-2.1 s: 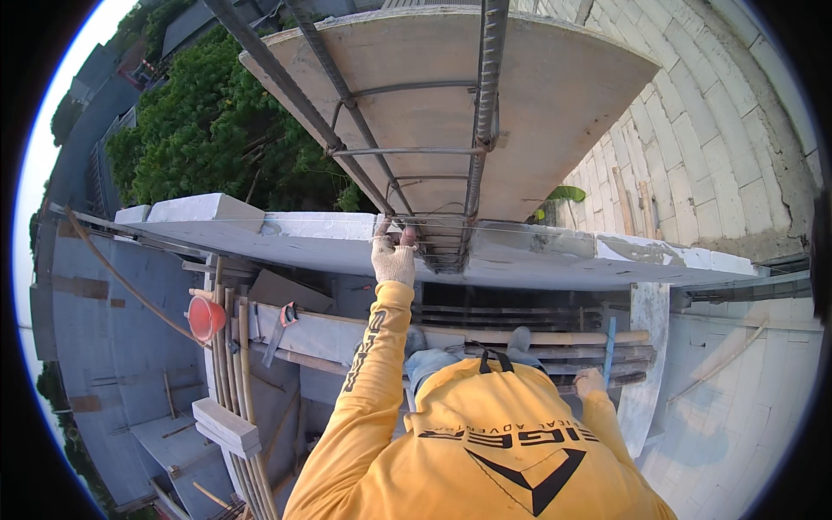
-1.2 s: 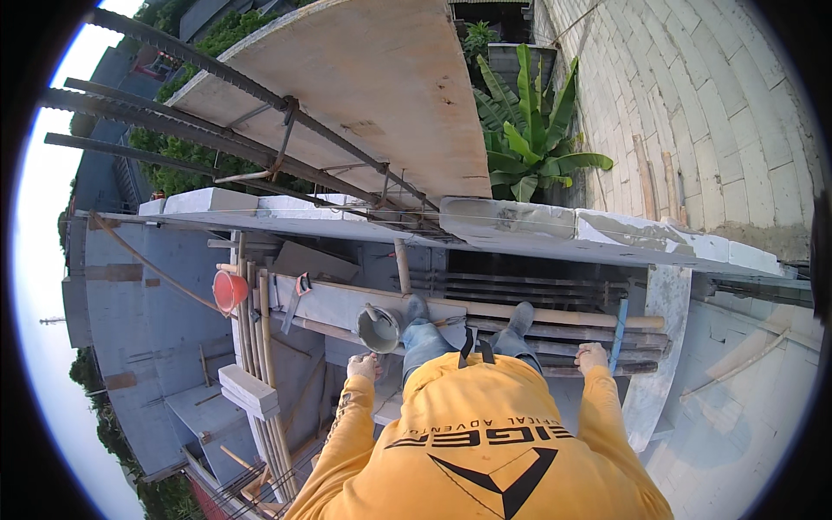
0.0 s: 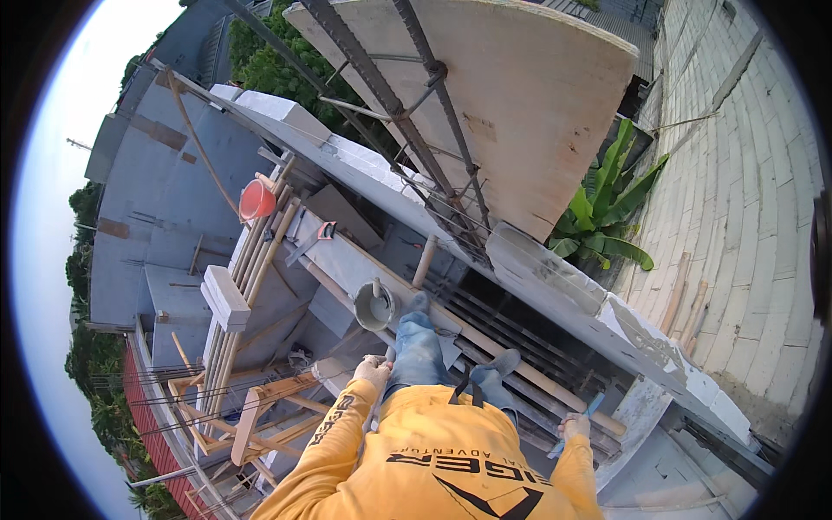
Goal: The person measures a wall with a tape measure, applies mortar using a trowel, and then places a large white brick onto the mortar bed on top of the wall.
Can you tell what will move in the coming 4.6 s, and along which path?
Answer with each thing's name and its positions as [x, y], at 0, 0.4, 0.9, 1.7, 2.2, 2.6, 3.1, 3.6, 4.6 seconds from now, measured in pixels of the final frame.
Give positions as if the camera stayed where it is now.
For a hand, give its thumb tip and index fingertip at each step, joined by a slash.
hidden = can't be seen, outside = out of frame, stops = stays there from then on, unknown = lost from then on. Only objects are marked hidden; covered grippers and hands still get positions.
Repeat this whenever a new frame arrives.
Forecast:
left hand: [388, 363]/[386, 359] [380, 371]/[379, 369] [353, 351]/[355, 350] [318, 380]/[320, 376] [283, 357]/[289, 356] [297, 374]/[302, 368] [289, 344]/[292, 340] [267, 316]/[269, 314] [255, 248]/[254, 246]
right hand: [571, 418]/[569, 414] [583, 400]/[578, 395] [536, 327]/[532, 326] [371, 212]/[373, 216] [304, 182]/[304, 186] [296, 180]/[298, 183] [270, 175]/[269, 180] [248, 176]/[250, 177] [210, 267]/[210, 271]

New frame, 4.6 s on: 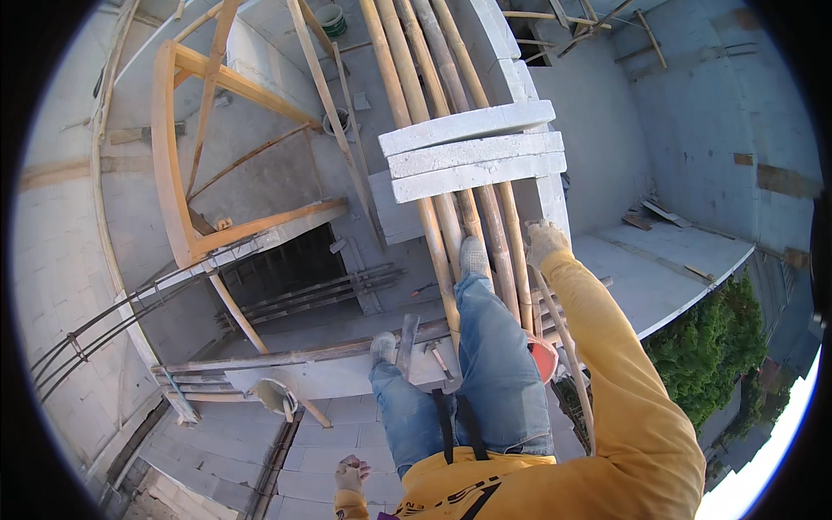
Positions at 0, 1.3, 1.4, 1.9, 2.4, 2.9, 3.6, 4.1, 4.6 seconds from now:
large white brick: [478, 178] [452, 192] [452, 196] [439, 277] [333, 384] [270, 413] [231, 403] [188, 409] [159, 401]
left hand: [349, 461]/[351, 462] [427, 491]/[427, 490] [425, 486]/[425, 484] [403, 481]/[405, 477] [382, 495]/[381, 492] [341, 503]/[338, 498] [316, 501]/[315, 499] [291, 481]/[290, 479] [276, 493]/[277, 491]
right hand: [530, 247]/[530, 227] [508, 199]/[493, 173] [507, 205]/[494, 176] [512, 281]/[498, 242] [409, 397]/[375, 358] [317, 424]/[291, 394] [262, 412]/[247, 388] [203, 418]/[189, 398] [161, 400]/[151, 388]

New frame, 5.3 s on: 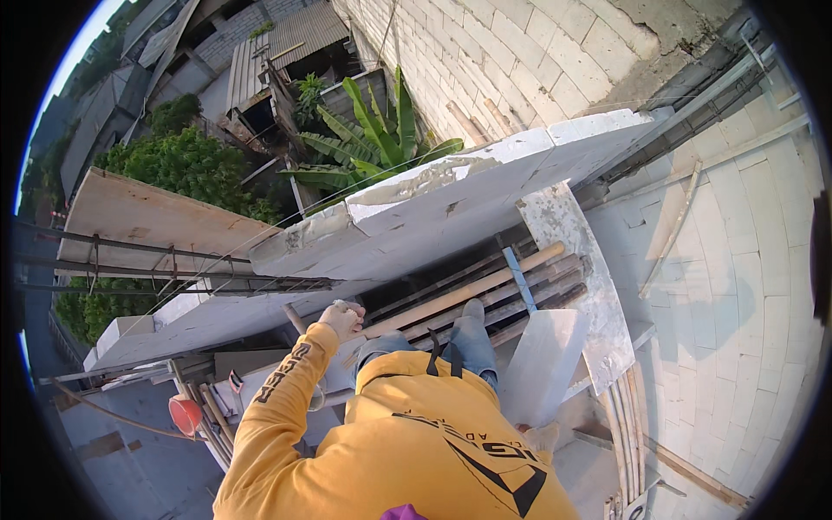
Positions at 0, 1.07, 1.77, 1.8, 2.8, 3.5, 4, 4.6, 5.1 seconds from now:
large white brick: [543, 368] [465, 87] [364, 156] [361, 161] [306, 210] stops
left hand: [357, 313]/[364, 310] [486, 121]/[489, 173] [387, 166]/[393, 168] [383, 171]/[391, 173] [316, 215]/[345, 227] [308, 223]/[342, 229] [312, 219]/[343, 228] [301, 227]/[338, 229] [309, 228]/[342, 230]
right hand: [519, 426]/[546, 415] [588, 119]/[547, 28] [420, 123]/[377, 90] [418, 127]/[374, 95] [349, 194]/[317, 161] [345, 195]/[311, 168] [347, 195]/[313, 167] [343, 198]/[312, 167] [348, 205]/[311, 169]

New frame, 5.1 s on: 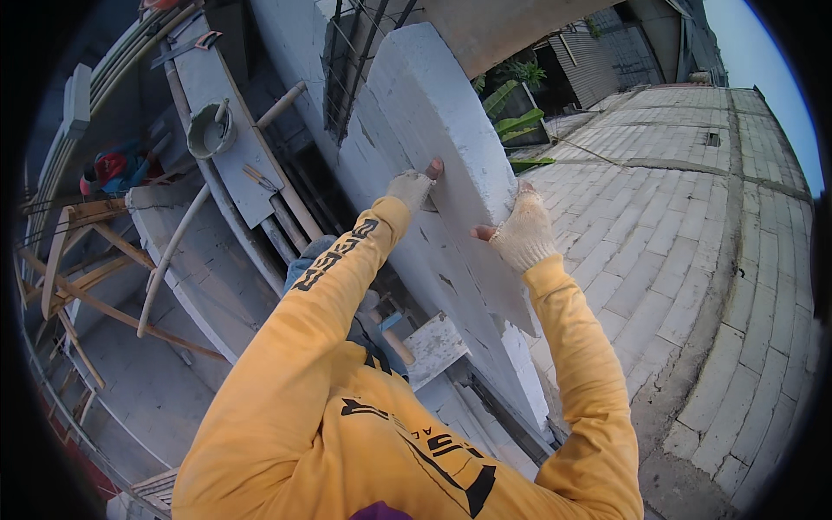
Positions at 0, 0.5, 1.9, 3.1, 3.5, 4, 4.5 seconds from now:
large white brick: [451, 156] [462, 189] [461, 204] [462, 192] [447, 151] [449, 146] [439, 130]
left hand: [436, 160]/[424, 183] [422, 123]/[406, 123] [399, 44]/[383, 41] [400, 57]/[385, 54] [423, 67]/[387, 67] [434, 72]/[398, 70] [444, 82]/[412, 81]
right hand: [479, 233]/[515, 180] [583, 352]/[602, 342] [484, 300]/[512, 287] [554, 360]/[537, 367] [577, 229]/[563, 254] [573, 214]/[560, 237] [532, 109]/[526, 136]

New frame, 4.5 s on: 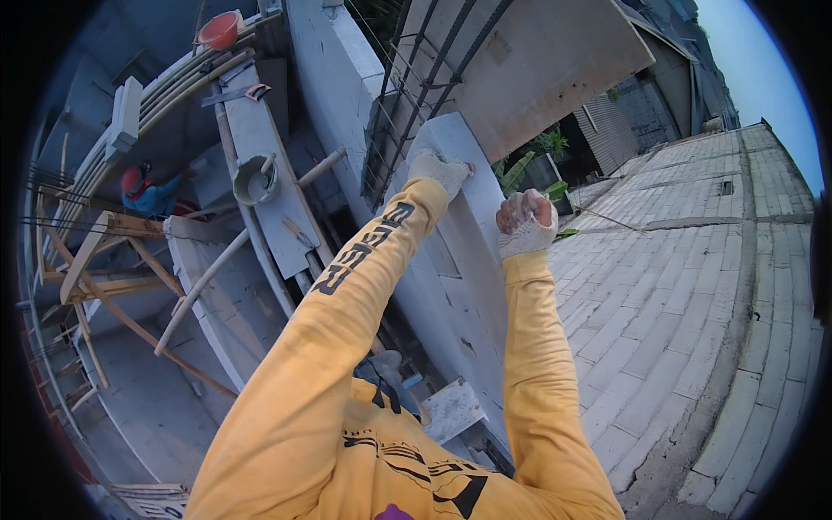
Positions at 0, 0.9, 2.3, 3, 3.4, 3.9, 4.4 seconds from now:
large white brick: [465, 208] [476, 232] [493, 266] stops
left hand: [470, 167]/[444, 165] [467, 169]/[439, 164] [454, 175]/[440, 168] [361, 250]/[346, 251] [359, 246]/[343, 250] [362, 256]/[345, 261] [357, 252]/[339, 259]
right hand: [539, 190]/[534, 214] [561, 114]/[564, 111] [397, 452]/[394, 450] [391, 445]/[389, 445] [399, 446]/[394, 447] [393, 448]/[390, 449] [406, 445]/[400, 446]

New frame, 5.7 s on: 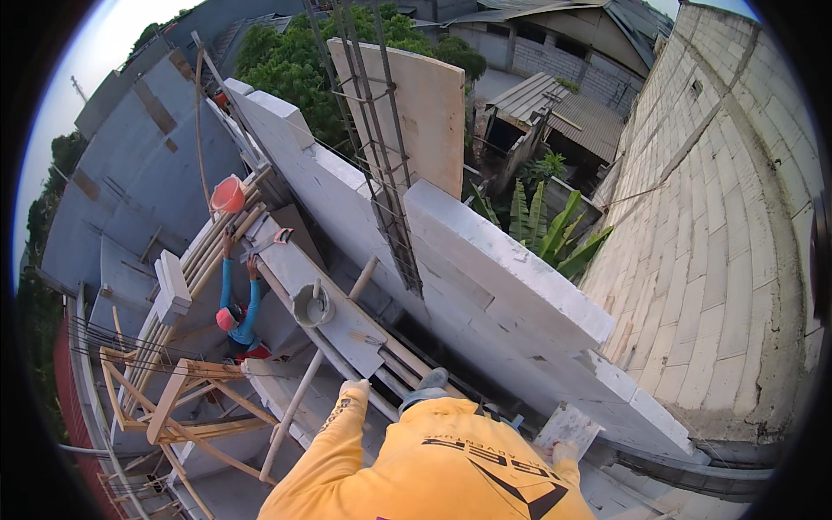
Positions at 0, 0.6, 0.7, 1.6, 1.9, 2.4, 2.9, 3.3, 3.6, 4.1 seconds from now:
left hand: [368, 380]/[362, 384] [464, 174]/[440, 164] [473, 157]/[441, 137] [367, 478]/[376, 483] [371, 423]/[373, 423] [378, 414]/[380, 423] [377, 440]/[382, 444] [370, 433]/[366, 429] [321, 375]/[315, 384] [345, 413]/[344, 417]
right hand: [559, 446]/[556, 443] [571, 436]/[568, 436] [571, 438]/[568, 438] [572, 413]/[568, 414] [568, 420]/[564, 419] [554, 468]/[550, 469] [581, 412]/[576, 413] [558, 420]/[553, 420] [518, 398]/[518, 400] [524, 394]/[521, 396]

